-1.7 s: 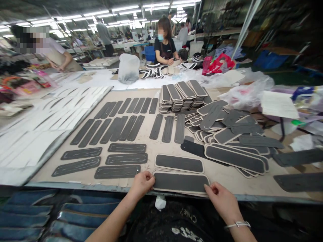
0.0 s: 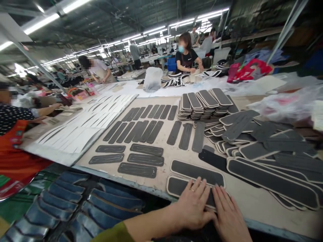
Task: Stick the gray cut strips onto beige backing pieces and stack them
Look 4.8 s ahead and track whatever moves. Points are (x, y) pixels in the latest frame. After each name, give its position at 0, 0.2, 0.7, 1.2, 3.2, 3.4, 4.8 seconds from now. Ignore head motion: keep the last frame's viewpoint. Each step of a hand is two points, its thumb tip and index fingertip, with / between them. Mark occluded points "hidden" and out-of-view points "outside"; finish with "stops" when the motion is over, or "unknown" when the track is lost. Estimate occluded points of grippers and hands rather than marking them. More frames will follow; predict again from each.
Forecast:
gray cut strip: (192, 192) (195, 191) (203, 190) (210, 194) (260, 179) stops
beige backing piece: (192, 192) (192, 192) (192, 192) (203, 193) (260, 180) stops
gray cut strip: outside outside outside outside hidden (313, 214) (198, 192)
left hand: (217, 219)/(212, 188) (191, 207)/(190, 181) (179, 198)/(181, 178) (177, 189)/(178, 173) (206, 190)/(205, 186) (196, 179)/(198, 181) (171, 180)/(169, 186)
right hand: (209, 209)/(212, 190) (206, 208)/(212, 188) (225, 199)/(229, 188) (239, 199)/(237, 198) unknown

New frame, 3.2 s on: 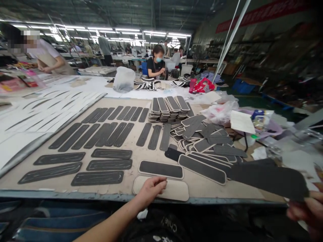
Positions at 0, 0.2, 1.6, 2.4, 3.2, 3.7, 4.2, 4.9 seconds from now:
gray cut strip: hidden (220, 180) (162, 187) (163, 189) (162, 188) (162, 188) (162, 188) (158, 186)
left hand: (166, 182)/(167, 180) (159, 175)/(162, 176) (138, 182)/(136, 187) (139, 183)/(136, 188) (139, 183)/(135, 188) (139, 182)/(135, 188) stops

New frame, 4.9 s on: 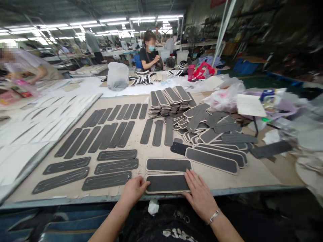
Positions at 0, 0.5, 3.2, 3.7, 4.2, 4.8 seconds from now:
gray cut strip: (168, 183) (169, 184) (216, 164) stops
gray cut strip: (271, 149) hidden (296, 147) (260, 163) (187, 192) (175, 184)
left hand: (147, 182)/(142, 188) (185, 204)/(180, 178) unknown
right hand: (185, 192)/(185, 174) (182, 195)/(184, 175) (270, 156)/(267, 158) unknown

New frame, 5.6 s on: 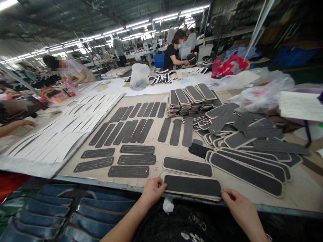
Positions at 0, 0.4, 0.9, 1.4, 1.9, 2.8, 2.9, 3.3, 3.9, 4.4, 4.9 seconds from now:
gray cut strip: (192, 186) (190, 184) (191, 185) (188, 185) (188, 186) (184, 185) (183, 185) (183, 184) (186, 183) (196, 186) (204, 189)
beige backing piece: (192, 188) (192, 188) (192, 188) (192, 188) (192, 188) (192, 188) (192, 188) (192, 188) (186, 184) (196, 186) (201, 189)
left hand: (165, 185)/(162, 189) (166, 184)/(162, 189) (166, 184)/(162, 190) (161, 183)/(158, 189) (180, 202)/(178, 178) (205, 219)/(199, 185) (204, 213)/(198, 182) (168, 192)/(166, 172) (162, 177)/(160, 176) (167, 173)/(169, 171) (178, 179)/(181, 177)
right hand: (221, 190)/(222, 196) (224, 190)/(223, 197) (226, 189)/(225, 188) (217, 188)/(218, 191) (204, 191)/(210, 176) (199, 199)/(201, 180) (200, 200)/(201, 180) (199, 198)/(201, 178) (211, 189)/(215, 175) (227, 194)/(226, 190) (242, 196)/(240, 198)

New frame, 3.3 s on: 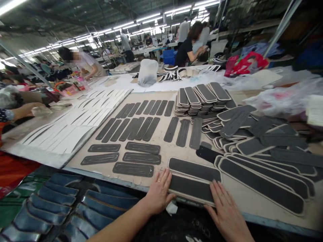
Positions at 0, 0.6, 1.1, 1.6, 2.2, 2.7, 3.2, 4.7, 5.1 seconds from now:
gray cut strip: (189, 188) (193, 188) (204, 193) (214, 198) (266, 177) (269, 186) stops
beige backing piece: (189, 189) (193, 188) (204, 194) (214, 198) (265, 178) (269, 187) stops
gray cut strip: (298, 157) (298, 157) (298, 157) (298, 157) (298, 157) (305, 156) (317, 164) (217, 195) (194, 194)
left hand: (173, 195)/(172, 174) (168, 179)/(166, 177) (174, 176)/(175, 174) (186, 184)/(189, 181) (231, 165)/(224, 154) unknown
right hand: (206, 205)/(210, 185) (221, 197)/(225, 183) (241, 206)/(238, 200) (259, 211)/(256, 212) (321, 196)/(308, 195) (285, 162)/(282, 162) (288, 162)/(284, 163) unknown

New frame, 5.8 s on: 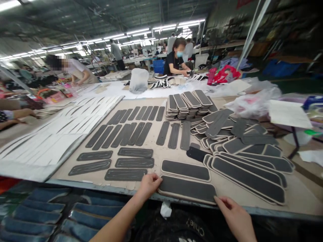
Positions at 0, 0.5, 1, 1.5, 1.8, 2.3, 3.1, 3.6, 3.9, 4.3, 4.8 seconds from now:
gray cut strip: (187, 189) (187, 189) (187, 187) (187, 188) (187, 188) (186, 187) (181, 185) (181, 185) (186, 185) (187, 186) (188, 188)
left hand: (161, 179)/(159, 184) (162, 180)/(160, 184) (162, 179)/(159, 184) (161, 180)/(160, 184) (161, 181)/(159, 183) (162, 180)/(159, 184) (161, 180)/(158, 184) (161, 180)/(158, 184) (161, 180)/(159, 184) (161, 179)/(158, 184) (175, 193)/(174, 179)
right hand: (215, 198)/(216, 202) (214, 197)/(216, 202) (217, 196)/(218, 204) (214, 197)/(217, 204) (213, 196)/(217, 204) (215, 196)/(219, 201) (196, 186)/(194, 180) (196, 183)/(194, 181) (188, 189)/(187, 175) (188, 202)/(189, 180) (194, 203)/(197, 183)

